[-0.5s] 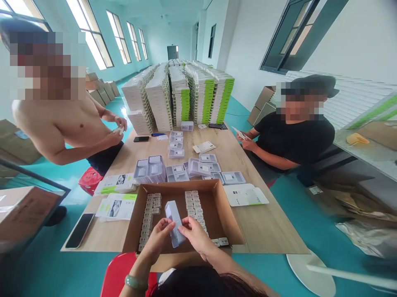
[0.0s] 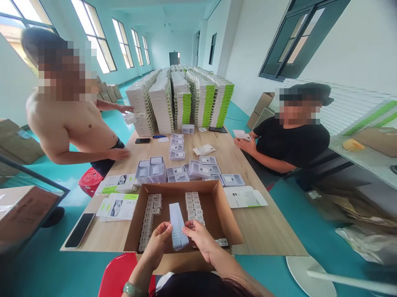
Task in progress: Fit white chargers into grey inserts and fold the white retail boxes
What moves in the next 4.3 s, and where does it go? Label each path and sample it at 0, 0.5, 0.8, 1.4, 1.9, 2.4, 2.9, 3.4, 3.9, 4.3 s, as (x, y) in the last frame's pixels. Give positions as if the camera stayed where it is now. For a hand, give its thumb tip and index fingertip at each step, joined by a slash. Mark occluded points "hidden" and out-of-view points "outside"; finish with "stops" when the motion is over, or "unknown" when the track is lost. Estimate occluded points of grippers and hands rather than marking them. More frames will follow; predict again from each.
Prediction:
grey plastic insert: (179, 226) (186, 220) (171, 238) (170, 239) (171, 241) (173, 227) (178, 223) (183, 216) (180, 218) (180, 224)
grey plastic insert: (176, 227) (171, 220) (176, 213) stops
white charger: (223, 243) (223, 243) (222, 243) (222, 243) (221, 243) (202, 216) (183, 231) (186, 222) (188, 232) (186, 236)
left hand: (173, 224)/(170, 230) (170, 218)/(170, 217) (172, 233)/(174, 231) (167, 230)/(173, 231) (170, 229)/(174, 232) (169, 225)/(174, 225) (178, 225)/(181, 224) (185, 225)/(186, 212) (186, 229)/(187, 217) (188, 234)/(188, 228)
right hand: (179, 228)/(185, 227) (184, 226)/(186, 225) (194, 232)/(193, 234) (216, 247)/(216, 242) (215, 243)/(217, 241) (208, 221)/(200, 215) (187, 228)/(181, 223) (188, 230)/(190, 211) (189, 243)/(183, 225) (184, 245)/(181, 232)

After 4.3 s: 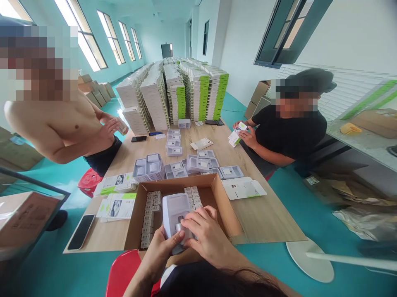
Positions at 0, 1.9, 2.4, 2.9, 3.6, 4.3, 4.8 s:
grey plastic insert: (178, 220) hidden (185, 133) stops
grey plastic insert: (175, 209) (175, 209) (175, 209) (174, 215) (183, 208) (172, 208) (161, 207)
white charger: (184, 232) hidden (186, 134) stops

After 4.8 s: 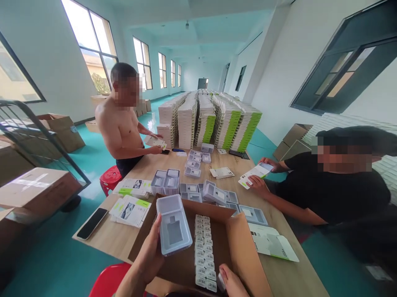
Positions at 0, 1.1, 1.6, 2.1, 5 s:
grey plastic insert: (174, 224) (195, 236) (199, 227) (209, 221) hidden
white charger: (221, 280) (197, 247) (200, 240) (209, 231) hidden
left hand: (162, 212)/(176, 215) (198, 245)/(195, 239) unknown
right hand: (213, 269)/(216, 273) (198, 248)/(191, 238) (200, 245)/(205, 230) (211, 223)/(212, 223) (212, 270)/(206, 260)

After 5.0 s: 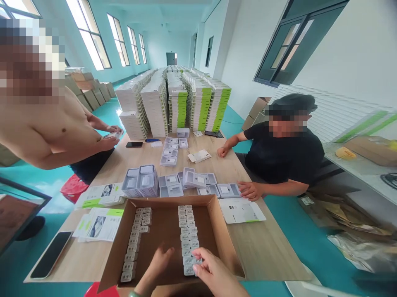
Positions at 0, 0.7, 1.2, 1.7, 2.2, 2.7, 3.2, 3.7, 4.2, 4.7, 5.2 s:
grey plastic insert: (172, 191) (172, 191) (172, 191) (169, 193) (173, 178) (169, 237) (168, 243) (138, 252) (145, 252) (160, 250) (165, 259)
white charger: hidden hidden hidden hidden hidden hidden hidden (193, 231) (198, 229) (174, 249) (172, 270)
left hand: (169, 242)/(168, 241) (158, 254)/(156, 256) (149, 253)/(148, 257) (150, 257)/(149, 262) (155, 239)/(156, 239) (182, 261)/(178, 246) (172, 255)/(168, 246) (133, 255)/(133, 240) (135, 259)/(137, 240) (157, 252)/(160, 236) (166, 275)/(168, 247)
right hand: (196, 267)/(190, 256) (177, 186)/(180, 184) (178, 191)/(181, 189) (177, 191)/(180, 188) (178, 179)/(180, 180) (181, 239)/(187, 249) (186, 247)/(186, 255) (190, 227)/(193, 224) (194, 221)/(195, 221) (173, 254)/(178, 243) (174, 277)/(171, 262)

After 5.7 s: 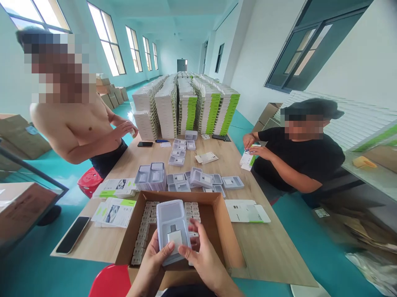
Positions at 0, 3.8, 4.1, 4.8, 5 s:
grey plastic insert: (173, 231) (189, 159) stops
white charger: (176, 241) (189, 160) stops
white and green retail box: (116, 187) (116, 187) (115, 186) (154, 203) (178, 214)
left hand: (175, 239)/(172, 226) (129, 187)/(129, 184) (129, 188)/(128, 185) (140, 183)/(144, 186) (169, 202)/(171, 201)

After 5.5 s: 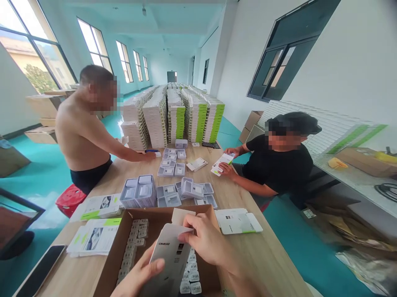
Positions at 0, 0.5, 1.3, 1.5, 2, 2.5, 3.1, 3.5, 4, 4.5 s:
white and green retail box: (170, 257) (174, 257) (177, 242) (179, 247) (182, 252) (185, 248) (185, 264) (184, 258) (188, 258) (190, 261)
right hand: (181, 236)/(186, 238) (175, 266)/(186, 253) (186, 232)/(181, 226) (189, 226)/(186, 220) (191, 225)/(188, 236) (196, 218)/(193, 226) (184, 235)/(173, 231) (194, 232)/(187, 213) (182, 243)/(184, 226) (195, 218)/(191, 199)

